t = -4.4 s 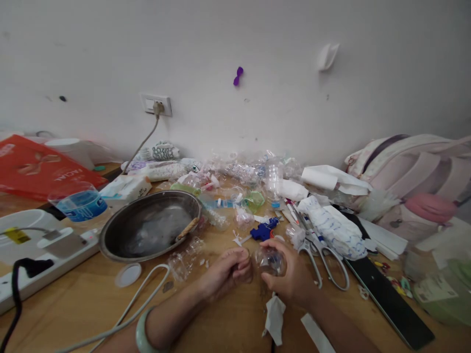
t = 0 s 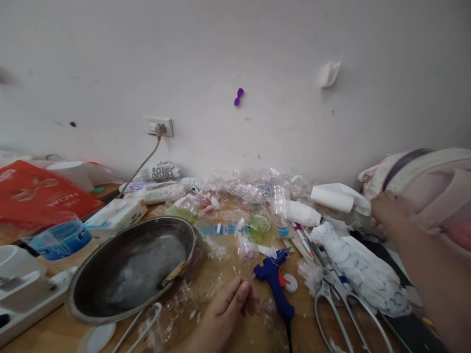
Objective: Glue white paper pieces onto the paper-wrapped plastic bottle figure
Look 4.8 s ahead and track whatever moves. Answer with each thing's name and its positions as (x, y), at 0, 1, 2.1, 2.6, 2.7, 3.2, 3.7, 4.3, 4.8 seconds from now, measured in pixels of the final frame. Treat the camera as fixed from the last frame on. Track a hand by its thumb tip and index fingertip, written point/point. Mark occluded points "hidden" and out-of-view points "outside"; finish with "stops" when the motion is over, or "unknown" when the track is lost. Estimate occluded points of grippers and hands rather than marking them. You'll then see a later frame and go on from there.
torn white tissue piece: hidden hidden (291, 244) (276, 300) (268, 293) (281, 319) (296, 311) outside outside
large white tissue sheet: (344, 199) (324, 221) (317, 209) (316, 213) stops
left hand: (253, 284)/(257, 309) (291, 241)/(295, 246) (293, 259)/(281, 264) (265, 304)/(263, 335) (259, 302)/(256, 331) outside (260, 319)/(267, 336) (261, 318)/(263, 344) (267, 314)/(246, 321)
right hand: (377, 208)/(370, 209) (309, 269)/(313, 274) (301, 182)/(301, 187) (299, 219)/(302, 226) (294, 249)/(297, 270) (280, 289)/(275, 269) (305, 270)/(305, 254) (283, 320)/(271, 292) (275, 309)/(272, 292)

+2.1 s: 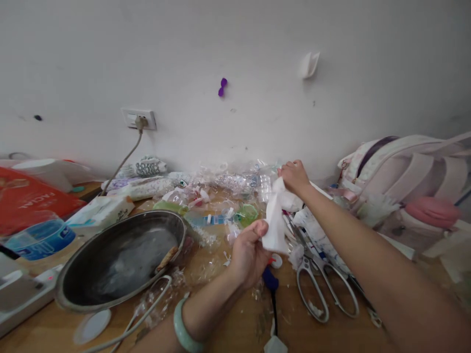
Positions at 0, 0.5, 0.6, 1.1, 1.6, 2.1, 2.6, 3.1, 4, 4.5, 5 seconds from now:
torn white tissue piece: (275, 226) (260, 272) (253, 266) (264, 286) (277, 279) (280, 330) (271, 323) (260, 313) (257, 308) (257, 332) (257, 308)
wooden glue brush: (166, 260) (166, 260) (166, 260) (166, 260) (166, 260) (166, 260) (166, 260) (166, 260) (166, 260) (159, 263) (185, 223)
left hand: (274, 235)/(263, 241) (250, 275)/(249, 301) (244, 274)/(244, 299) (256, 323)/(259, 342) (245, 287)/(253, 301) (247, 287)/(250, 308) (253, 283)/(235, 293) (237, 267)/(238, 261) (248, 272)/(251, 275) (250, 275)/(252, 263) (249, 273)/(250, 274)
right hand: (285, 170)/(285, 175) (281, 202)/(284, 208) (275, 227)/(279, 246) (263, 262)/(260, 248) (285, 245)/(287, 233) (266, 286)/(257, 267) (259, 279)/(258, 267) (258, 270)/(257, 259) (259, 254)/(265, 239) (149, 259)/(171, 248) (191, 201)/(202, 213)

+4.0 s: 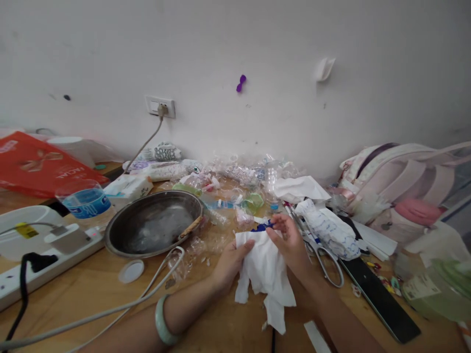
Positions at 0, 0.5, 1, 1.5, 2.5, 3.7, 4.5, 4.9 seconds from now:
torn white tissue piece: (263, 267) (263, 282) (262, 269) (262, 265) (255, 261) (248, 274) (255, 263) (254, 263)
wooden glue brush: (189, 229) (185, 229) (207, 199) (235, 189) (275, 232) (179, 236) stops
left hand: (258, 240)/(259, 244) (260, 242)/(260, 236) (258, 242)/(257, 246) (258, 241)/(256, 243) (253, 236)/(249, 234) unknown
right hand: (268, 228)/(272, 218) (180, 223)/(194, 219) (213, 182)/(221, 192) (262, 177)/(261, 193) (312, 231)/(309, 248) (231, 232)/(237, 242) (261, 239)/(261, 241) (261, 238)/(262, 243)

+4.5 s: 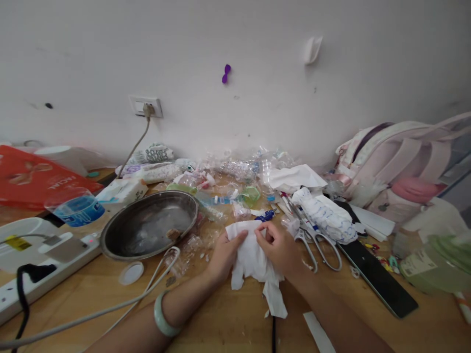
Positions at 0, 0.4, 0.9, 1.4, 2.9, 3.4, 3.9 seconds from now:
left hand: (250, 232)/(250, 229) (251, 232)/(249, 230) (252, 233)/(250, 233) (252, 233)/(249, 233) (252, 232)/(251, 237) (253, 233)/(251, 239) (248, 230)/(246, 236)
right hand: (257, 232)/(258, 233) (256, 230)/(259, 235) (264, 221)/(261, 220) (256, 233)/(256, 230) (259, 229)/(258, 236) (257, 235)/(257, 236) (257, 237)/(263, 237)

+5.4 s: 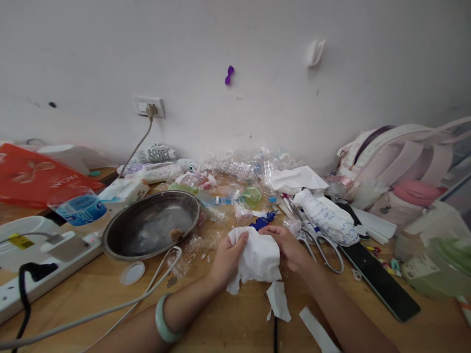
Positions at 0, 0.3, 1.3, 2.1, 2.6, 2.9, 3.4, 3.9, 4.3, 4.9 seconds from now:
torn white tissue piece: (256, 256) (256, 258) (258, 260) (259, 266) (258, 269) (258, 271) (260, 272) (262, 278) (263, 265) (264, 266)
left hand: (252, 233)/(252, 238) (252, 234)/(252, 240) (248, 229)/(252, 241) (258, 238)/(252, 243) (258, 239)/(255, 245) (257, 239)/(253, 246) (258, 243)/(257, 250) (255, 241)/(255, 245) (256, 239)/(256, 242) (261, 242)/(255, 249)
right hand: (258, 235)/(259, 235) (256, 237)/(256, 236) (258, 235)/(263, 238) (256, 236)/(253, 233) (256, 236)/(251, 234) (259, 238)/(250, 237) (257, 237)/(255, 238) (258, 240)/(251, 239) (259, 235)/(253, 234) (259, 237)/(257, 243)

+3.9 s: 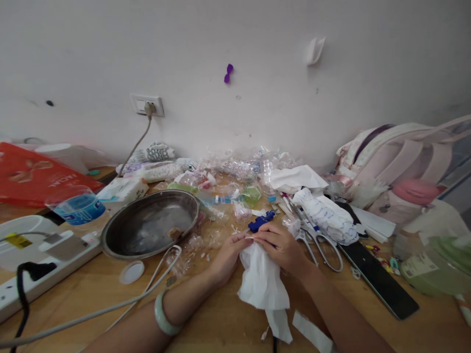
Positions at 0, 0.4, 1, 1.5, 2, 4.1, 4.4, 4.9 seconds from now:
torn white tissue piece: (261, 277) (262, 264) (264, 265) (269, 263) (251, 224) (217, 203) (222, 206) (228, 211)
left hand: (255, 240)/(254, 244) (256, 238)/(256, 241) (261, 241)/(254, 247) (264, 247)/(259, 249) (242, 228)/(240, 222) (223, 208)/(217, 200) (227, 212)/(221, 201) (233, 217)/(228, 207)
right hand: (258, 239)/(250, 238) (258, 234)/(252, 233) (259, 236)/(257, 242) (258, 234)/(254, 233) (279, 215)/(275, 221) unknown

